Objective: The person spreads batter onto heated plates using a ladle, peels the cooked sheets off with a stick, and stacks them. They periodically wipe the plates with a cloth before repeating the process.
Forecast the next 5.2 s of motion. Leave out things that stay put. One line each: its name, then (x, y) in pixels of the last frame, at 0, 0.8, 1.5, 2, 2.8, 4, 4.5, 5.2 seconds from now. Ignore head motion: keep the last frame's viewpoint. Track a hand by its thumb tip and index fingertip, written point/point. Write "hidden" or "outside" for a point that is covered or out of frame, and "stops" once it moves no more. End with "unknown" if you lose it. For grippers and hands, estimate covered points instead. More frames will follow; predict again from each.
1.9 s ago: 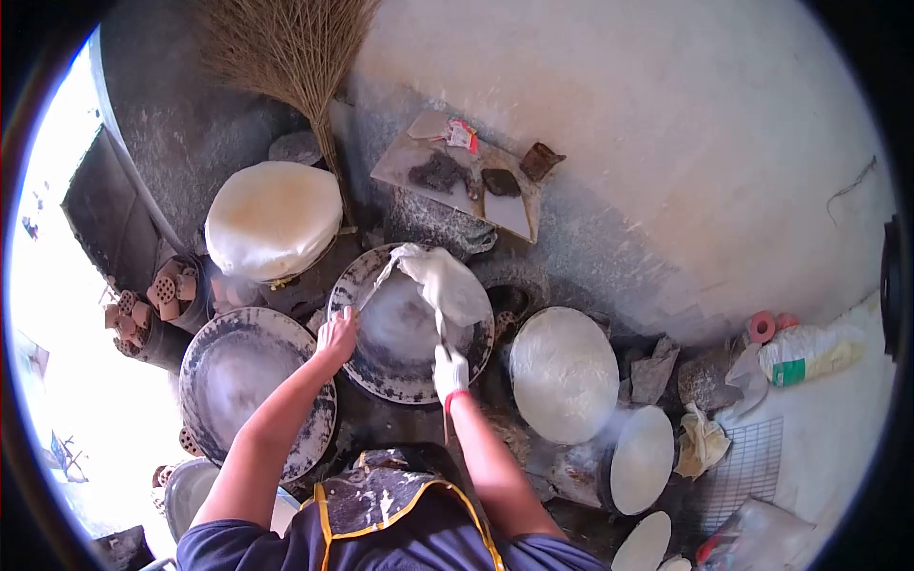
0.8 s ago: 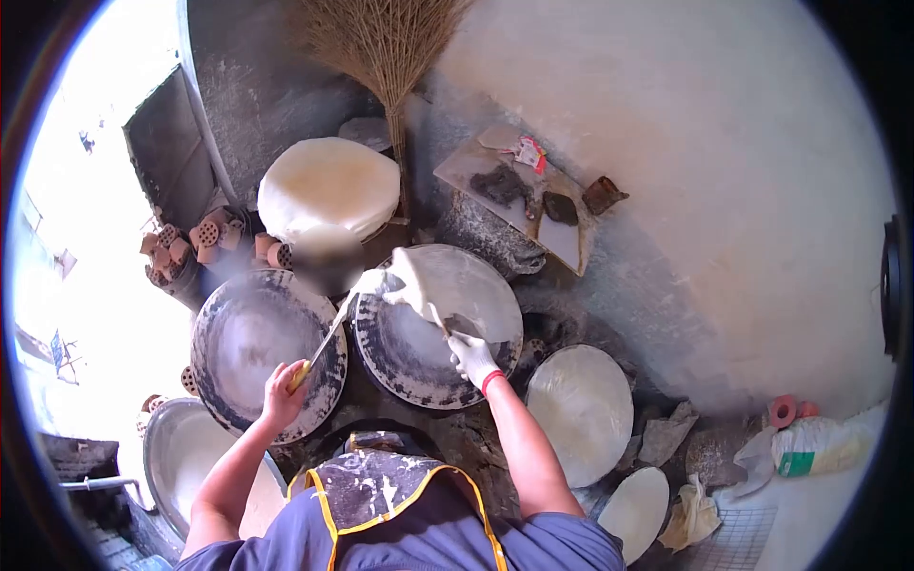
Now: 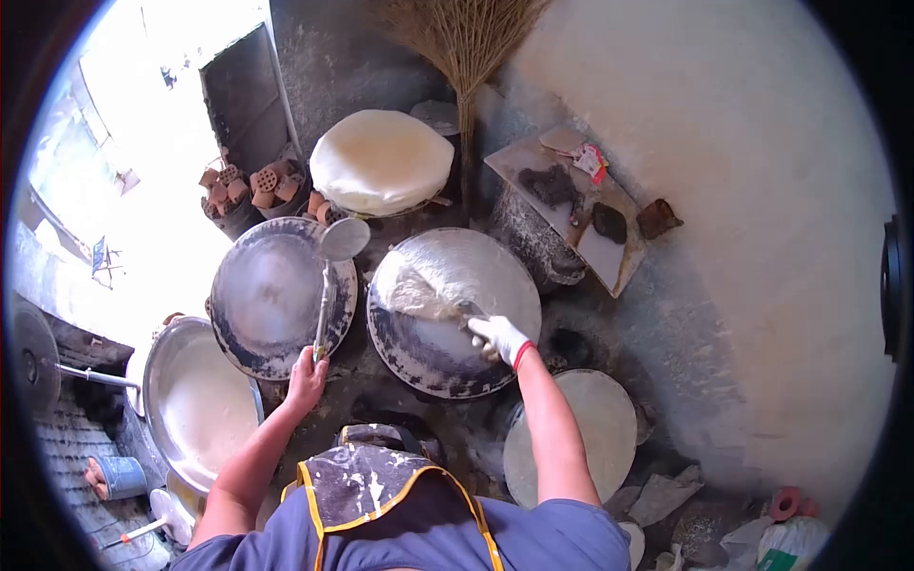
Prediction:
long-handled metal ladle: (327, 283) (375, 375) (294, 363) (179, 386) (228, 430) (276, 405) (304, 417) (363, 382)
long flat wooden spreading stick: (468, 317) (463, 346) (378, 416) (368, 377) (455, 420) (473, 434) (490, 383) (482, 407)
left hand: (324, 360)/(319, 358) (352, 444)/(342, 437) (266, 432)/(262, 417) (182, 440)/(186, 436) (238, 481)/(239, 477) (257, 454)/(268, 449) (286, 461)/(293, 460) (360, 428)/(352, 433)
right hand: (478, 324)/(474, 329) (490, 361)/(481, 355) (380, 418)/(376, 411) (361, 371)/(362, 375) (448, 431)/(451, 434) (474, 433)/(481, 421) (492, 386)/(483, 386) (493, 424)/(486, 422)

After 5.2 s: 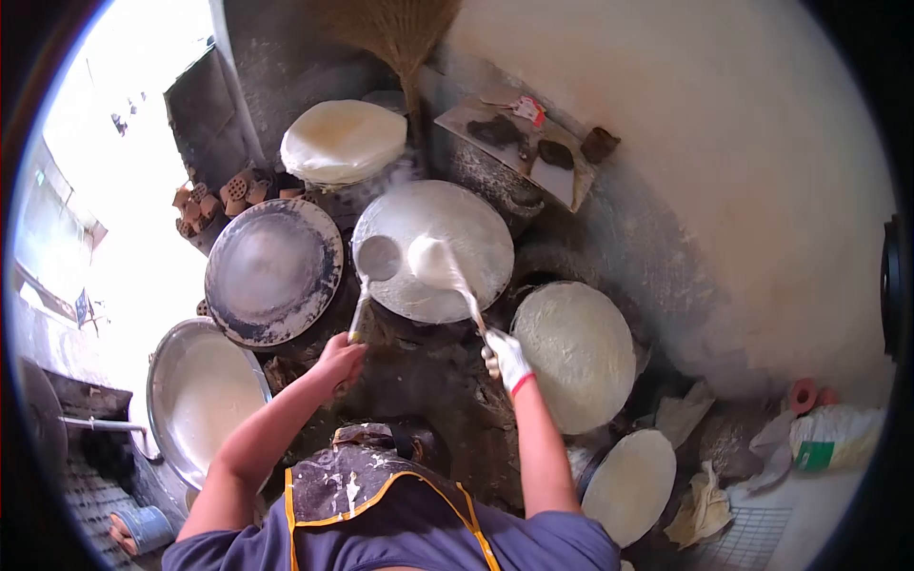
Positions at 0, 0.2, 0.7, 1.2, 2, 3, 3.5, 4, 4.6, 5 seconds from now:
long-handled metal ladle: (363, 300) (396, 295) (339, 305) (268, 240) (232, 246) (191, 306) (179, 371) (204, 451) (224, 463) (203, 460)
long flat wooden spreading stick: (476, 317) (433, 338) (431, 320) (366, 306) (281, 276) (253, 272) (277, 248) (261, 240) (285, 286) (294, 318)
left hand: (367, 348)/(359, 354) (412, 337)/(406, 342) (344, 335)/(335, 343) (280, 296)/(279, 292) (222, 292)/(222, 278) (184, 364)/(180, 334) (201, 403)/(203, 403) (225, 460)/(228, 462) (244, 473)/(248, 475) (222, 476)/(224, 474)
right hand: (490, 331)/(482, 332) (438, 347)/(432, 349) (441, 335)/(439, 324) (372, 315)/(368, 312) (279, 275)/(281, 272) (257, 278)/(261, 275) (284, 253)/(285, 256) (272, 236)/(276, 248) (303, 276)/(303, 283) (315, 323)/(313, 325)

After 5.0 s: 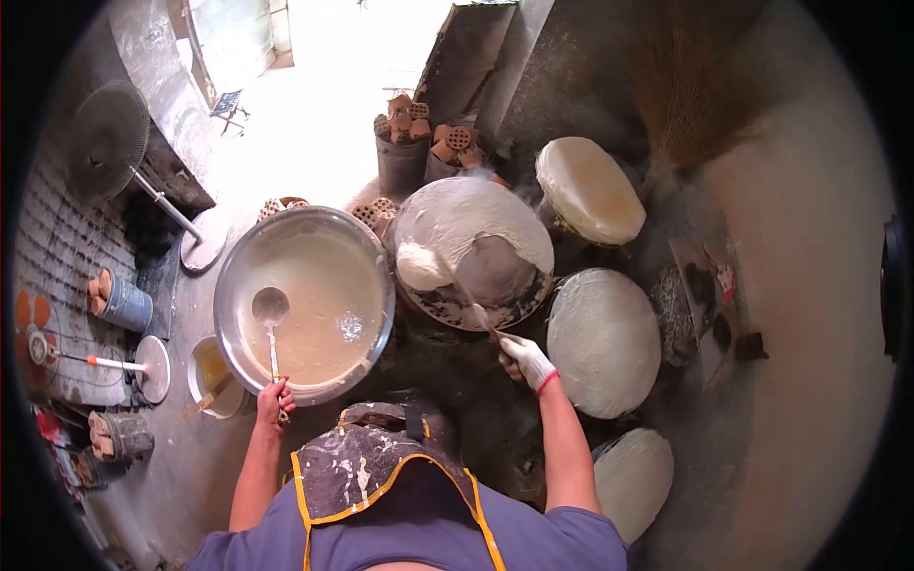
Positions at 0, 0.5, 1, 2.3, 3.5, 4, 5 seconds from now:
long-handled metal ladle: (273, 351) (221, 351) (228, 351) (345, 359) (382, 368) (430, 312) (291, 319)
long flat wooden spreading stick: (484, 320) (390, 341) (384, 352) (536, 321) (530, 310) (456, 389) (459, 339)
left hand: (281, 379)/(283, 378) (221, 379)/(225, 376) (221, 385)/(224, 384) (338, 396)/(341, 399) (374, 401)/(373, 407) (442, 354)/(434, 354) (294, 357)/(286, 359)
right hand: (504, 341)/(495, 337) (387, 332)/(385, 333) (386, 339)/(382, 344) (537, 321)/(544, 315) (523, 307)/(522, 302) (462, 365)/(456, 370) (470, 338)/(456, 347)

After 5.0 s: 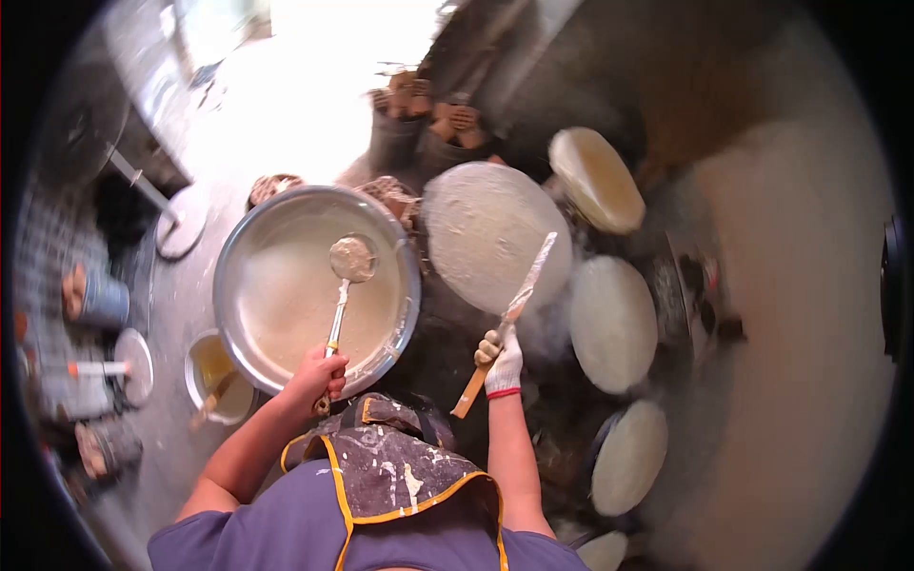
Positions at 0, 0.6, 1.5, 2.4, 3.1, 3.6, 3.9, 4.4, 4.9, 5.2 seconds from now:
long-handled metal ladle: (338, 315) (562, 500) outside outside outside outside outside outside outside outside
long flat wooden spreading stick: (506, 324) outside hidden outside outside outside outside outside outside outside
left hand: (346, 359)/(337, 361) (533, 500)/(529, 503) outside outside outside outside outside outside outside outside
right hand: (516, 323)/(504, 332) outside outside outside outside outside outside outside outside outside

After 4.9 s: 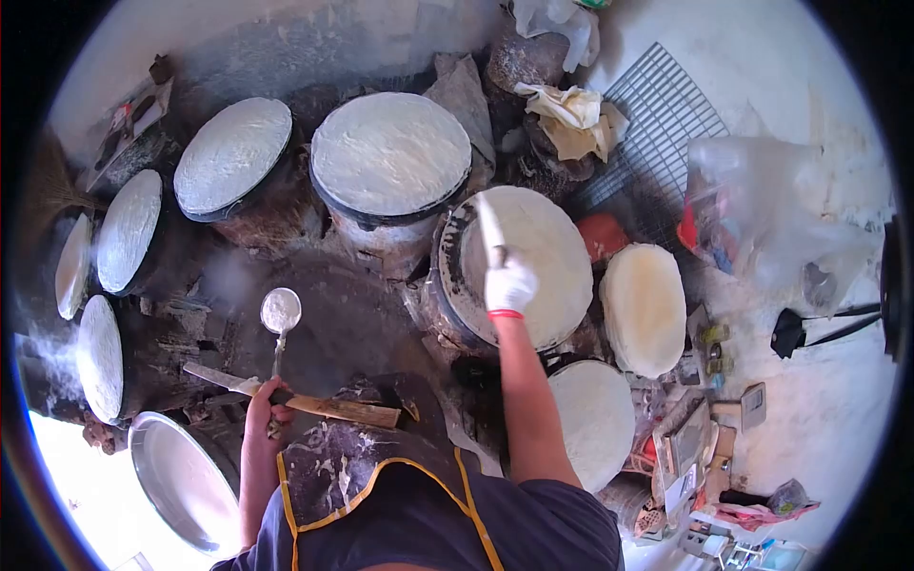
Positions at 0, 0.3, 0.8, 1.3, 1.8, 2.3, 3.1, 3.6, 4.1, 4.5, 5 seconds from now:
long-handled metal ladle: (278, 354) (282, 344) (346, 327) (383, 323) (381, 332) (313, 355) (334, 356) (357, 355) (348, 352) (342, 345) (272, 335)
long flat wooden spreading stick: (293, 400) (297, 390) (350, 375) (377, 379) (368, 382) (301, 395) (320, 396) (348, 400) (352, 393) (347, 387) (285, 381)
thin round pancake sheet: (531, 266) (595, 255) (659, 308) (659, 314) (663, 327) (663, 327) (663, 327) (663, 327) (663, 327) hidden hidden
thin round pancake sheet: (586, 424) (586, 424) (586, 424) (586, 424) (586, 424) (586, 424) (560, 426) (626, 442) (720, 312) (650, 309) (644, 303)
left hand: (273, 377)/(279, 388) (277, 366)/(281, 377) (332, 348)/(335, 359) (362, 347)/(367, 359) (357, 348)/(362, 358) (290, 367)/(293, 378) (307, 367)/(314, 380) (337, 368)/(340, 380) (334, 369)/(338, 380) (327, 363)/(331, 373) (263, 358)/(266, 368)
right hand: (500, 249)/(503, 256) (638, 246)/(641, 249) (692, 357)/(674, 368) (692, 366)/(689, 377) (518, 425)/(556, 408) (556, 445)/(562, 442) (624, 454)/(628, 456) (694, 484)/(694, 477) (764, 342)/(771, 334) (643, 340)/(643, 340) (527, 311)/(536, 306)

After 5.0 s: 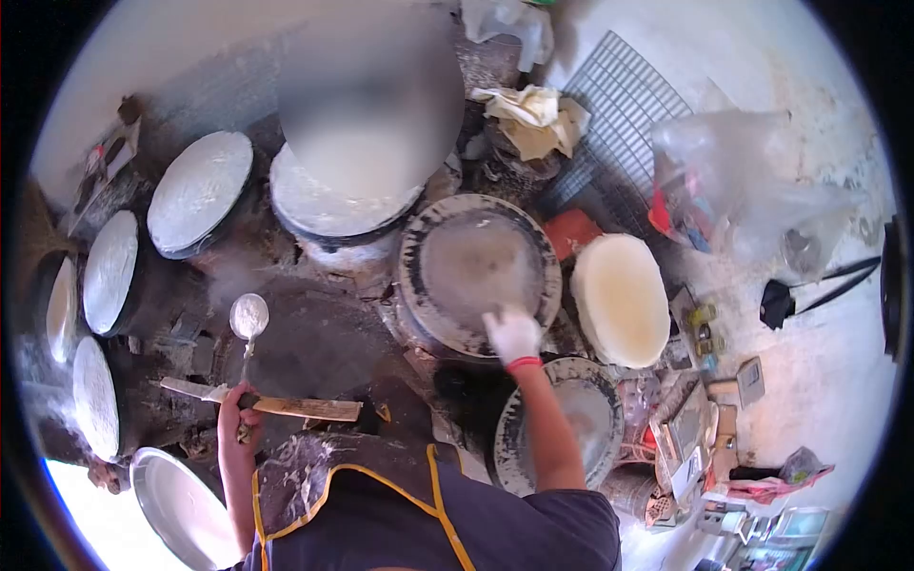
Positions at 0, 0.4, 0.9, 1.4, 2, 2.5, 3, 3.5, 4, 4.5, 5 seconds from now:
long-handled metal ladle: (246, 360) (151, 353) (102, 375) (97, 345) (107, 328) (122, 306) (181, 292) (222, 270) (217, 263) (222, 266) (224, 270)
long flat wooden spreading stick: (261, 403) (174, 387) (120, 385) (111, 345) (124, 340) (127, 347) (188, 341) (231, 328) (224, 318) (230, 319) (234, 323)
dark greasy wiping cloth: hidden hidden (99, 157) (117, 147) (116, 169) (266, 227) (476, 203) (472, 212) (481, 209) (490, 210) (489, 199)
left hand: (240, 382)/(243, 392) (158, 374)/(162, 381) (109, 389)/(110, 387) (100, 359)/(101, 348) (111, 345)/(112, 341) (115, 329)/(119, 331) (171, 316)/(177, 321) (211, 298)/(217, 303) (206, 290)/(213, 294) (208, 293)/(215, 295) (213, 295)/(220, 298)
right hand: (490, 314)/(500, 309) (239, 348)/(240, 343) (150, 236)/(151, 232) (126, 159)/(127, 141) (137, 176)/(142, 171) (318, 237)/(336, 227) (488, 220)/(488, 211) (474, 241)/(471, 232) (488, 231)/(489, 223) (491, 233)/(488, 222) (488, 220)/(488, 206)

